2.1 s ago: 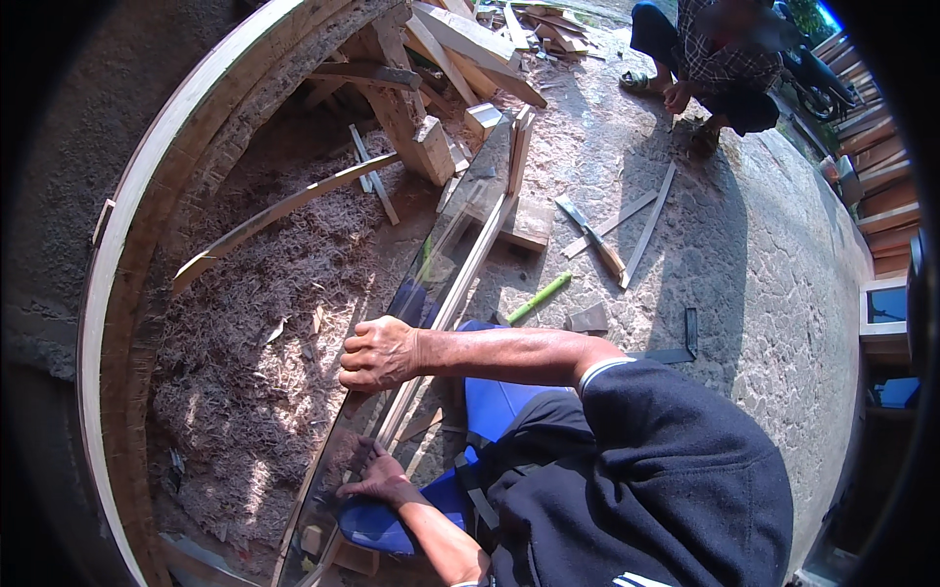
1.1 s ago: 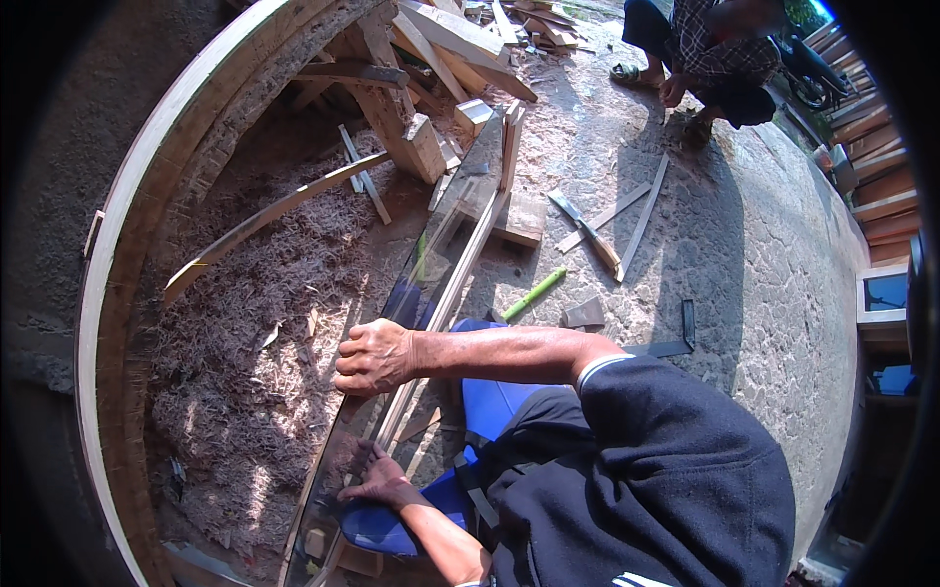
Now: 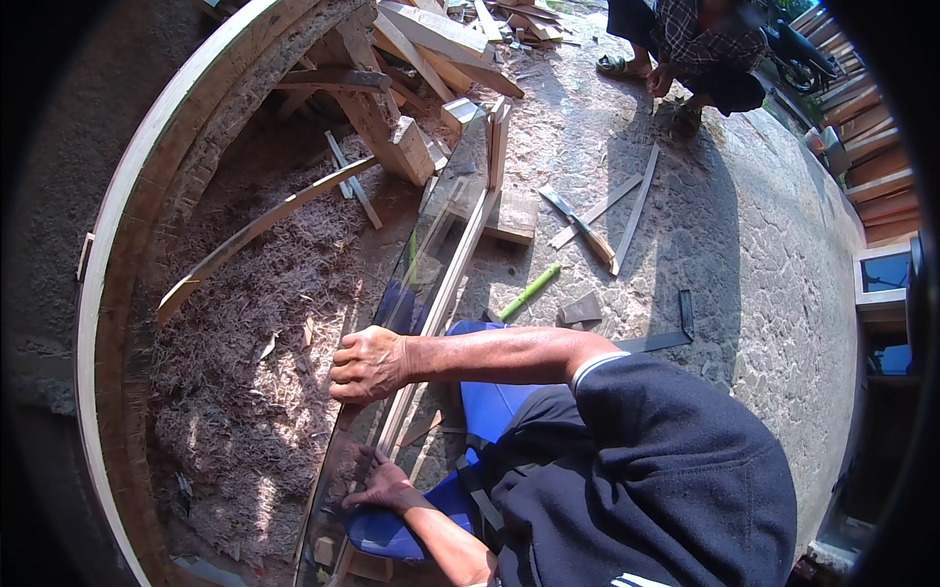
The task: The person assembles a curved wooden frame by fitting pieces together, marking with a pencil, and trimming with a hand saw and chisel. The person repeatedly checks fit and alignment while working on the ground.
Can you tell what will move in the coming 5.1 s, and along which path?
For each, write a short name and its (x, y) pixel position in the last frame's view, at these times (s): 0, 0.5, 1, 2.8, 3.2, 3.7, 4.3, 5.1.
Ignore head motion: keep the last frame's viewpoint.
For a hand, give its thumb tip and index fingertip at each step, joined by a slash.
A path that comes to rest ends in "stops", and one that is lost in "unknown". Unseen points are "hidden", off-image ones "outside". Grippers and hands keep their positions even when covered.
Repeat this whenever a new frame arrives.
long tinted glass pane: (394, 320) (394, 322) (399, 318) (396, 368) (399, 363) (391, 395) (355, 465) (361, 457)
left hand: (340, 503)/(341, 464) (341, 499)/(344, 460) (344, 499)/(347, 460) (352, 487)/(345, 485) (353, 483)/(347, 480) (357, 472)/(351, 470) (353, 500)/(328, 496) (345, 500)/(340, 504)
right hand: (346, 400)/(352, 383) (347, 397)/(355, 383) (374, 413)/(369, 385) (403, 193)/(397, 181) (408, 195)/(397, 184) (397, 220)/(385, 205) (388, 374)/(387, 357) (391, 371)/(390, 355)

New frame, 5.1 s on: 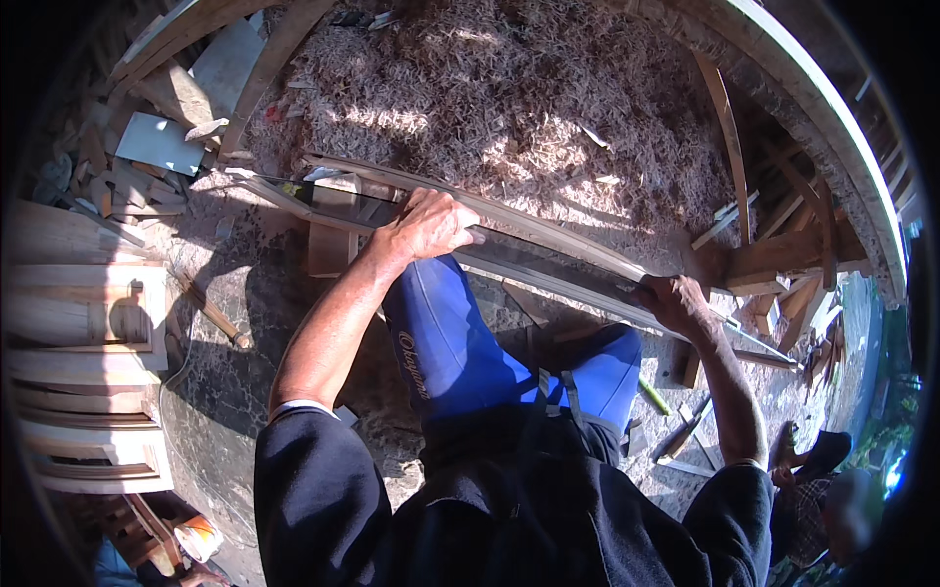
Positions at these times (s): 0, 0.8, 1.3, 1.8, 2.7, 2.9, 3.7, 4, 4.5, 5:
long tinted glass pane: (536, 260) (517, 255) (468, 227) (473, 230) (458, 226) (461, 226) (477, 208) (486, 198) (581, 260) (683, 303)
U-shaped wooden frame: (529, 279) (529, 279) (529, 279) (478, 261) (461, 258) (466, 261) (440, 252) (522, 256) stops
left hand: (477, 240)/(462, 230) (488, 233)/(482, 200) (210, 196)/(226, 189) (233, 179)/(252, 170) (226, 181)/(253, 168) (225, 181)/(260, 164) (242, 157)/(267, 149) (296, 126)/(290, 121) (544, 239)/(551, 213) (531, 233)/(518, 221)
right hand: (635, 295)/(642, 290) (626, 290)/(628, 276) (613, 283)/(620, 280) (619, 283)/(628, 285) (621, 288)/(628, 288) (620, 288)/(627, 288) (641, 275)/(648, 272) (640, 261)/(652, 257) (590, 252)/(599, 245) (774, 343)/(767, 326)

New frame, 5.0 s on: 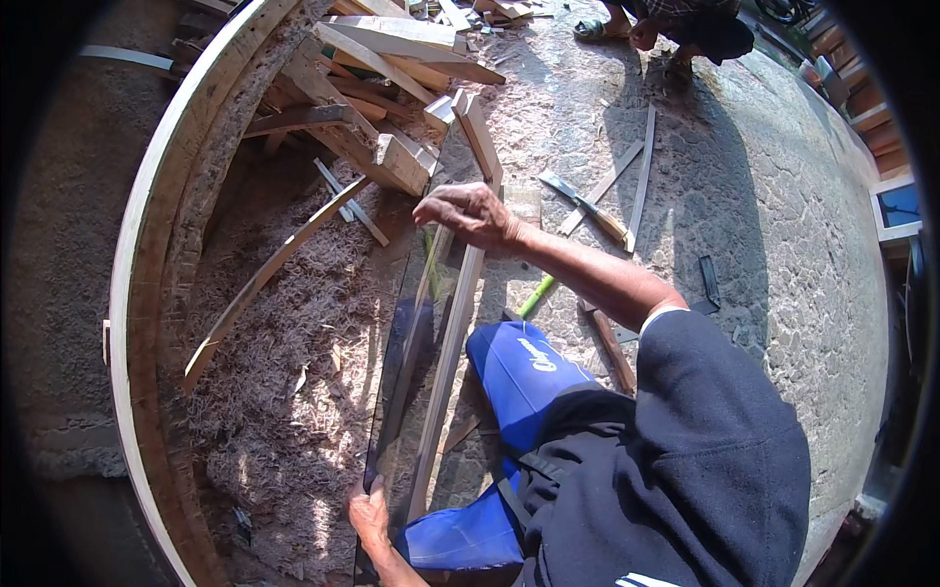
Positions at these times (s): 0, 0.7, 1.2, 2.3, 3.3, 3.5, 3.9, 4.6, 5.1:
long tinted glass pane: (413, 345) (426, 318) (433, 314) (429, 313) (373, 324) (381, 328) (420, 324) (429, 339) (409, 339)
U-shaped wooden frame: (452, 345) (452, 345) (458, 313) (457, 308) (452, 337) (457, 331) (460, 321) (456, 336) (452, 346)
left hand: (380, 479)/(375, 482) (382, 489)/(378, 489) (389, 500)/(387, 500) (384, 513)/(382, 518) (349, 500)/(345, 504) (357, 506)/(352, 509) (386, 516)/(384, 518) (396, 525)/(393, 524) (375, 511)/(371, 514)
right hand: (432, 205)/(417, 212) (477, 77)/(467, 93) (478, 86)/(463, 111) (476, 100)/(458, 125) (425, 109)/(416, 134) (438, 109)/(425, 130) (472, 107)/(457, 122) (481, 121)/(474, 122) (451, 135)/(452, 125)

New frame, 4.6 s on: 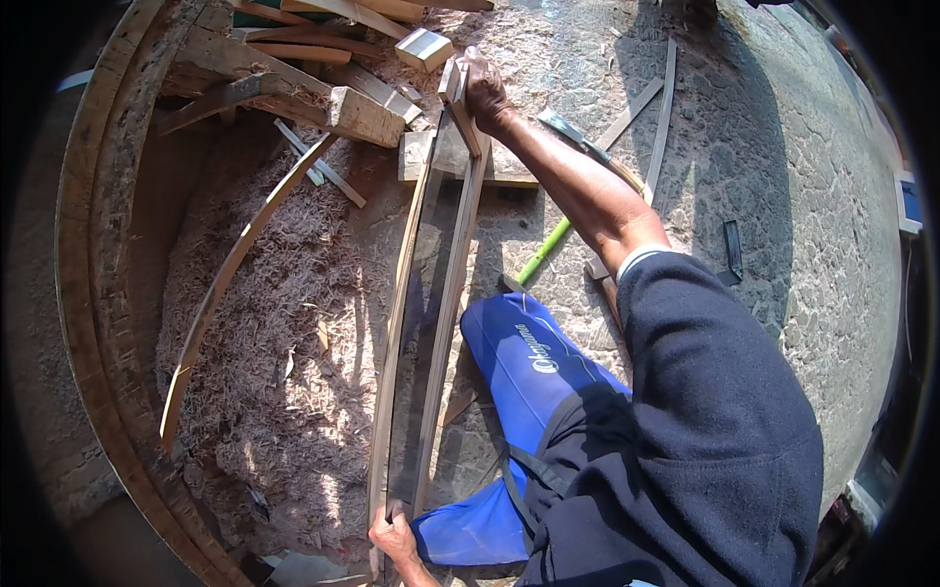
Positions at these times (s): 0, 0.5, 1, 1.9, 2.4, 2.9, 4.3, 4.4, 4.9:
long tinted glass pane: (419, 308) (403, 315) (373, 294) (384, 438) (394, 432) (425, 423) (410, 403) (409, 406) (419, 391)
U-shaped wooden frame: (445, 316) (442, 318) (442, 318) (422, 436) (414, 488) (414, 488) (436, 403) (436, 398) (449, 327)
left hand: (398, 509)/(395, 508) (376, 496)/(374, 497) (350, 496)/(344, 492) (370, 472)/(364, 479) (370, 456)/(353, 451) outside outside/(377, 574) outside/(381, 574) (370, 571)/(343, 559)
right hand: (460, 57)/(452, 58) (425, 75)/(427, 62) (390, 55)/(382, 55) unknown

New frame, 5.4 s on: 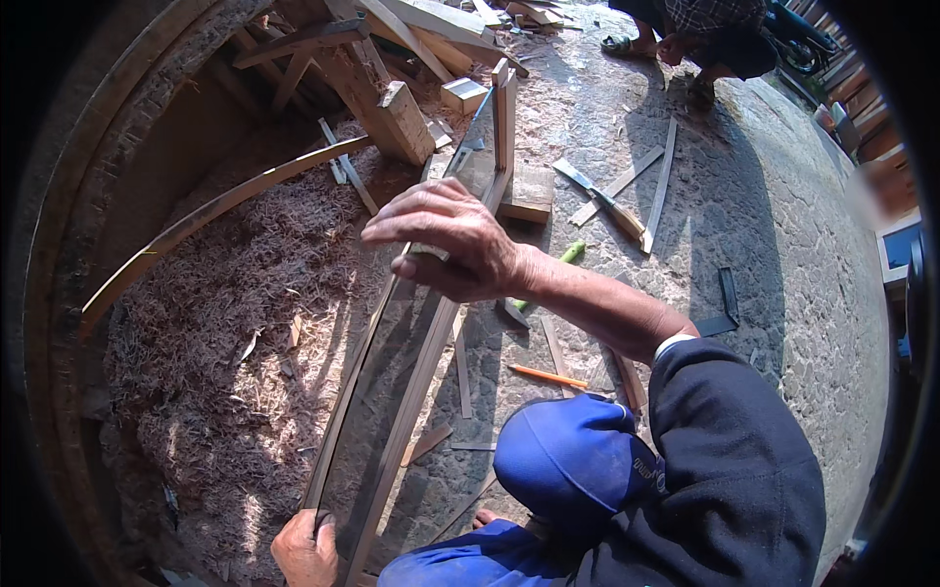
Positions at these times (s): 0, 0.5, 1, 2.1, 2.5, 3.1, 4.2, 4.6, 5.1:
long tinted glass pane: (404, 338) (419, 294) (428, 272) stops
U-shaped wooden frame: (427, 355) (440, 333) (456, 330) (460, 323) (450, 326) (435, 320) (436, 314) (442, 306) (444, 305)
curved wooden top rail: (367, 352) (367, 352) (388, 340) (394, 304) (382, 301) (267, 239) (263, 227) (291, 237) (307, 243)
left hand: (329, 520)/(324, 514) (330, 527)/(324, 527) (329, 427)/(332, 433) (344, 427)/(323, 418) (328, 420)/(306, 414) (205, 386)/(203, 403) (188, 473)/(167, 462) (256, 504)/(211, 487) (280, 508)/(236, 496)
right hand: (395, 274)/(377, 239) (527, 67)/(495, 81) (538, 72)/(510, 81) (527, 73)/(509, 79) (529, 71)/(500, 76) (488, 87)/(482, 91) (498, 75)/(485, 88) (501, 69)/(483, 86) (502, 67)/(481, 86)

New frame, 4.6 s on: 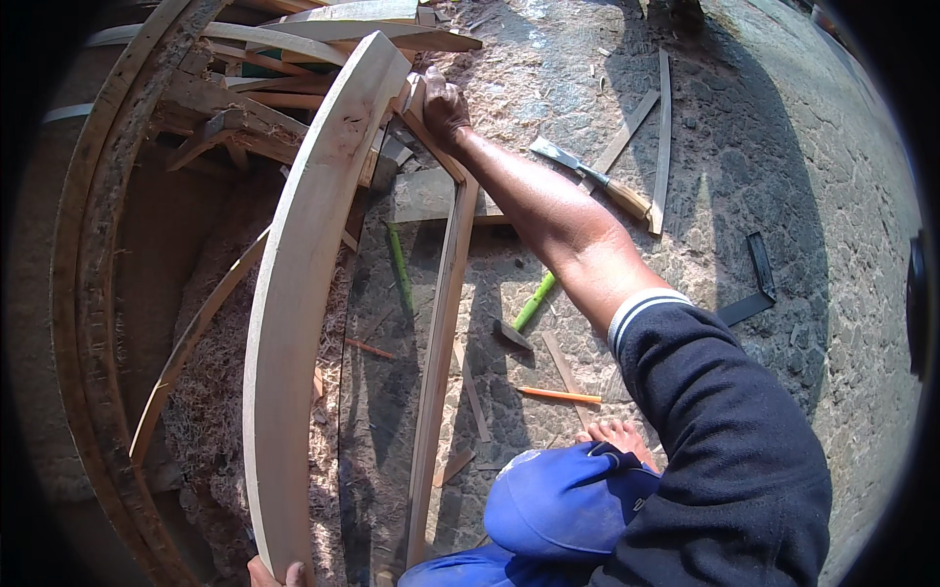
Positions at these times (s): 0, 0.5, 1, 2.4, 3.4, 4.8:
U-shaped wooden frame: (441, 338) (439, 342) (442, 341) (442, 341) (411, 556) (406, 584)
curved wooden top rail: (291, 293) (306, 294) (310, 301) (332, 553) outside (277, 566)
left hand: (299, 559)/(265, 551) (320, 557)/(285, 554) (324, 559)/(285, 556) outside outside outside
right hand: (423, 67)/(417, 88) (426, 62)/(416, 88) (300, 56)/(328, 44) (303, 489)/(270, 450) (271, 491)/(249, 465) (236, 391)/(219, 376)

